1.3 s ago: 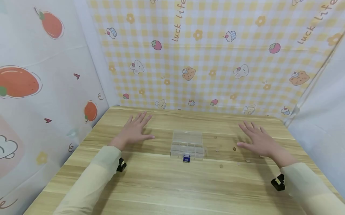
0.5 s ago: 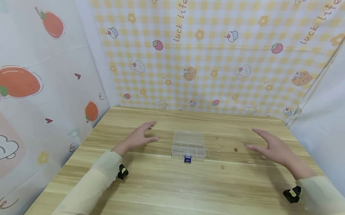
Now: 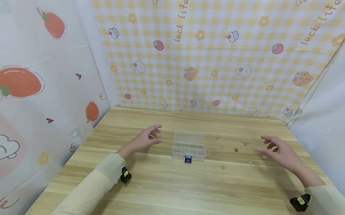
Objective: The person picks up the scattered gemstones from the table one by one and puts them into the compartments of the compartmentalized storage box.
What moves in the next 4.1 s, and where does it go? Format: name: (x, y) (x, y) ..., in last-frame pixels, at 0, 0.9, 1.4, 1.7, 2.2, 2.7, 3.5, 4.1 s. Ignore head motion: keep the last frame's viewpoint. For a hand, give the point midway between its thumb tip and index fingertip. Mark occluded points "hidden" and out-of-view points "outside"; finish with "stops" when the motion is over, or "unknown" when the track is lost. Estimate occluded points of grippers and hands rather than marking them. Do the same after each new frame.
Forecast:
left hand: (160, 133) (170, 144) (173, 147) (174, 149) stops
right hand: (260, 144) (269, 151) (269, 155) (267, 156) (265, 158) stops

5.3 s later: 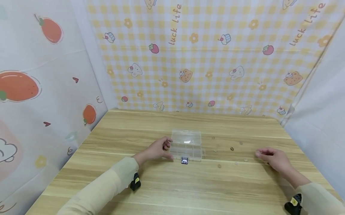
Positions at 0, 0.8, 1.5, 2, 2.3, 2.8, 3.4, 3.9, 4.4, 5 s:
pale round gemstone: (257, 153) (243, 148) (223, 143) (209, 140) (202, 140) (190, 140) (180, 140) (176, 142) (173, 144) hidden
right hand: (256, 153) (241, 149) (221, 144) (208, 142) (200, 141) (188, 142) (177, 142) (173, 143) (171, 146) (170, 146)

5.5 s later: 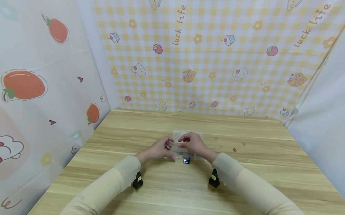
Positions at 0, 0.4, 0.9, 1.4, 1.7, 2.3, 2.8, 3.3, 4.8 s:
right hand: (176, 145) (186, 142) (202, 141) (222, 143) (233, 147) (251, 151) (250, 158) (248, 161) (247, 163)

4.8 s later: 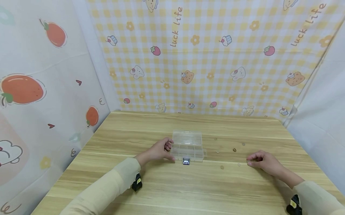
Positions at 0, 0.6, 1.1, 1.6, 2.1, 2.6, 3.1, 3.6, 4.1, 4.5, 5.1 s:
small clear gemstone: (248, 161) (246, 158) (240, 153) (228, 148) (213, 144) (199, 142) (191, 141) (184, 142) (182, 143) stops
right hand: (247, 163) (245, 159) (238, 154) (227, 149) (213, 145) (198, 143) (189, 143) (182, 143) (180, 145) stops

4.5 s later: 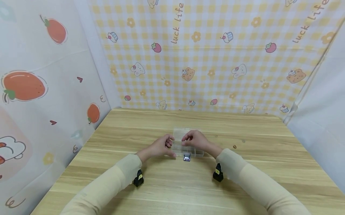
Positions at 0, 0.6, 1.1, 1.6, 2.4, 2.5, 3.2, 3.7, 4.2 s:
right hand: (180, 144) (181, 145) (181, 145) (184, 142) (203, 136) (206, 135) (231, 133) (242, 134) (243, 137)

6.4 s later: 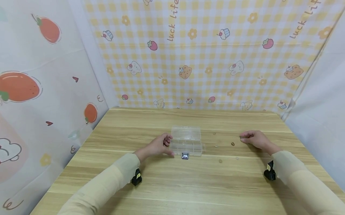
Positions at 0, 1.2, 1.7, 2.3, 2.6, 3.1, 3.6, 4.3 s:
small grayish translucent gemstone: (240, 137) (231, 134) (223, 134) (211, 135) (205, 135) (197, 137) (192, 138) (188, 141)
right hand: (239, 139) (230, 135) (221, 135) (210, 136) (205, 136) (195, 139) (190, 140) (187, 142)

